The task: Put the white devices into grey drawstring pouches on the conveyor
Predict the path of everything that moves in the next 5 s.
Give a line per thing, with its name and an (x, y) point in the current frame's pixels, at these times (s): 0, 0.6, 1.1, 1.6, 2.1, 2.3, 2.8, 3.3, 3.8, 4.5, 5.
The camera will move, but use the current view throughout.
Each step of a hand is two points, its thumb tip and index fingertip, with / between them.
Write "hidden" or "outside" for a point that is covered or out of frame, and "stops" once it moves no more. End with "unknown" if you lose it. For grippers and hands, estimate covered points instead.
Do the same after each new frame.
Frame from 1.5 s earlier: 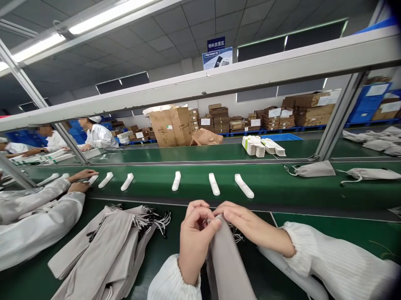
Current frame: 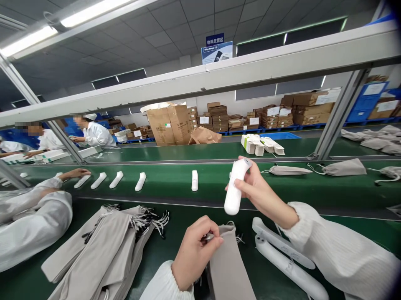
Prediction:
white handheld device: (213, 184) (213, 184) (260, 188) (244, 197) (217, 213) hidden hidden hidden hidden hidden hidden
white handheld device: (195, 180) (195, 180) (195, 180) (195, 180) (195, 180) (195, 180) (195, 180) (234, 179) (226, 200) hidden hidden
white handheld device: (140, 181) (140, 181) (140, 181) (140, 181) (140, 181) (140, 181) (140, 181) (140, 181) (140, 181) (140, 181) (202, 178)
grey drawstring pouch: (229, 267) (236, 256) (349, 171) (349, 171) (349, 171) (349, 171) (349, 171) (349, 171) (349, 171) hidden hidden
grey drawstring pouch: hidden hidden (226, 265) (217, 256) (222, 265) (218, 263) (262, 213) (299, 172) stops
grey drawstring pouch: hidden hidden hidden hidden hidden hidden (229, 270) (227, 271) (229, 271) (249, 206) (240, 176)
grey drawstring pouch: hidden hidden hidden hidden hidden hidden hidden hidden hidden (225, 273) (221, 260)
left hand: (220, 238)/(216, 245) (195, 213)/(193, 217) (211, 247)/(208, 243) (216, 251)/(210, 249) (224, 235)/(217, 241) (202, 222)/(196, 229) (210, 240)/(209, 242) (204, 237)/(209, 247) (217, 241)/(213, 251) (203, 229)/(205, 229) (205, 238)/(205, 241)
right hand: (233, 181)/(240, 160) (260, 192)/(264, 194) (252, 181)/(253, 175) unknown

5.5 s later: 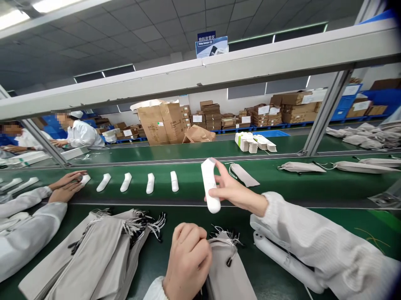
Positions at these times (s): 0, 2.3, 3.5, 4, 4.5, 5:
white handheld device: (174, 181) (174, 181) (223, 197) (222, 215) hidden hidden
grey drawstring pouch: (227, 271) (315, 224) (316, 174) stops
grey drawstring pouch: hidden (272, 287) (227, 278) (232, 290) (227, 296) (226, 290)
right hand: (206, 192)/(211, 160) (300, 166)/(299, 163) (218, 196)/(221, 169) (217, 217)/(219, 192) (221, 247)/(214, 248) (232, 228)/(234, 234)

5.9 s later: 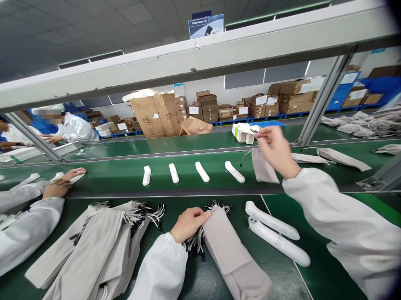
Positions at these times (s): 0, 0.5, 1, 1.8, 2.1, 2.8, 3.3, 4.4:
white handheld device: (235, 172) (228, 165) (222, 189) hidden hidden hidden hidden hidden
white handheld device: (202, 172) (202, 172) (202, 172) (202, 172) (229, 166) (215, 187) hidden hidden
grey drawstring pouch: (263, 166) (272, 157) stops
grey drawstring pouch: (229, 246) (227, 246) (226, 256) (262, 173) (271, 159) stops
grey drawstring pouch: hidden hidden hidden (234, 257) (228, 252) (223, 255) (216, 243) (272, 165)
left hand: (211, 211)/(205, 222) (201, 214)/(205, 217) (214, 219)/(215, 221) (207, 222)/(209, 216) (200, 218)/(205, 219) (203, 219)/(207, 226) (193, 206)/(186, 209) (220, 207)/(226, 204)
right hand: (258, 141)/(258, 137) (232, 173)/(230, 160) (216, 191)/(226, 165) (266, 136)/(265, 134) (234, 169)/(232, 158) (213, 194)/(214, 158) (220, 197)/(221, 200) (240, 158)/(239, 151)

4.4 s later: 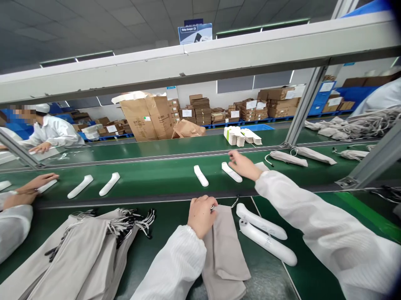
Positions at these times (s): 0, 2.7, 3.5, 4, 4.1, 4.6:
white handheld device: (200, 175) (214, 176) (193, 203) hidden hidden hidden
white handheld device: (261, 223) (261, 223) (261, 223) (261, 223) (261, 223) (246, 208)
grey drawstring pouch: (229, 244) (316, 160) stops
grey drawstring pouch: hidden (204, 256) (202, 256) (224, 170) (236, 158) (267, 169)
left hand: (212, 211)/(218, 209) (194, 227)/(196, 231) (192, 209)/(191, 213) (188, 217)/(186, 207) (189, 224)/(191, 217) (189, 222)/(193, 229)
right hand: (232, 162)/(231, 155) (211, 168)/(210, 158) (197, 196)/(189, 197) (243, 131)/(246, 129) (237, 136)/(235, 125) (253, 214)/(250, 209)

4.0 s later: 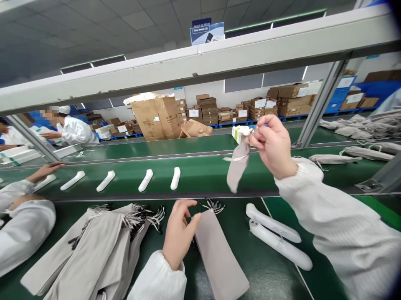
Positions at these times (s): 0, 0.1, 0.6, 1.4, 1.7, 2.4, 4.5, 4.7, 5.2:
white handheld device: (273, 223) (273, 223) (256, 207) hidden hidden hidden hidden hidden hidden
white handheld device: (280, 245) (280, 245) (280, 245) (280, 245) (280, 245) (251, 213) hidden hidden hidden
white handheld device: (175, 178) (175, 178) (175, 178) (175, 178) (175, 178) (175, 178) (200, 212) hidden hidden
grey drawstring pouch: (237, 167) (249, 156) (282, 167) (282, 167) (282, 167) (282, 167) hidden hidden hidden
grey drawstring pouch: (221, 257) (220, 254) (220, 256) (215, 237) (247, 177) (260, 168) hidden hidden hidden
grey drawstring pouch: hidden hidden hidden (228, 278) (225, 253) (224, 256) hidden (290, 169) (290, 169)
grey drawstring pouch: hidden hidden hidden hidden hidden hidden (214, 234) (207, 247) (264, 166)
left hand: (197, 213)/(196, 204) (198, 221)/(200, 214) (198, 219)/(201, 226) (187, 206)/(181, 211) (199, 219)/(200, 210) (201, 223)/(203, 230) (213, 212)/(205, 215) (190, 206)/(184, 211) (195, 222)/(200, 217)
right hand: (254, 129)/(258, 127) (248, 134)/(246, 123) (262, 214)/(259, 209) (231, 193)/(233, 194) (255, 136)/(256, 133) (251, 217)/(244, 202) (213, 200)/(207, 197) (223, 197)/(224, 202) (224, 164)/(224, 151)

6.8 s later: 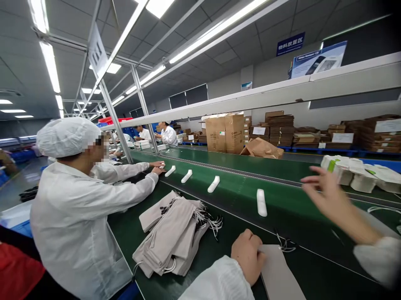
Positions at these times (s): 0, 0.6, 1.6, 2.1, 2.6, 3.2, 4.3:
white handheld device: (214, 184) (214, 184) (214, 184) (243, 189) (251, 195) hidden hidden
white handheld device: (187, 176) (187, 176) (187, 176) (187, 176) (187, 176) (187, 176) (232, 190)
grey drawstring pouch: (279, 273) (284, 273) (354, 243) (347, 218) (347, 218) hidden hidden
grey drawstring pouch: hidden hidden (271, 289) (272, 278) (261, 255) (244, 264) (333, 221)
left hand: (261, 256)/(264, 249) (261, 254)/(265, 254) (260, 236)/(262, 234) (249, 251)/(255, 251) (253, 245)/(254, 243) (245, 223)/(241, 224) (233, 236)/(239, 237)
right hand: (292, 188)/(296, 174) (272, 204)/(267, 188) (364, 186)/(362, 184) (237, 193)/(241, 190) (251, 194)/(260, 176) (258, 228)/(254, 235) (228, 192)/(232, 189)

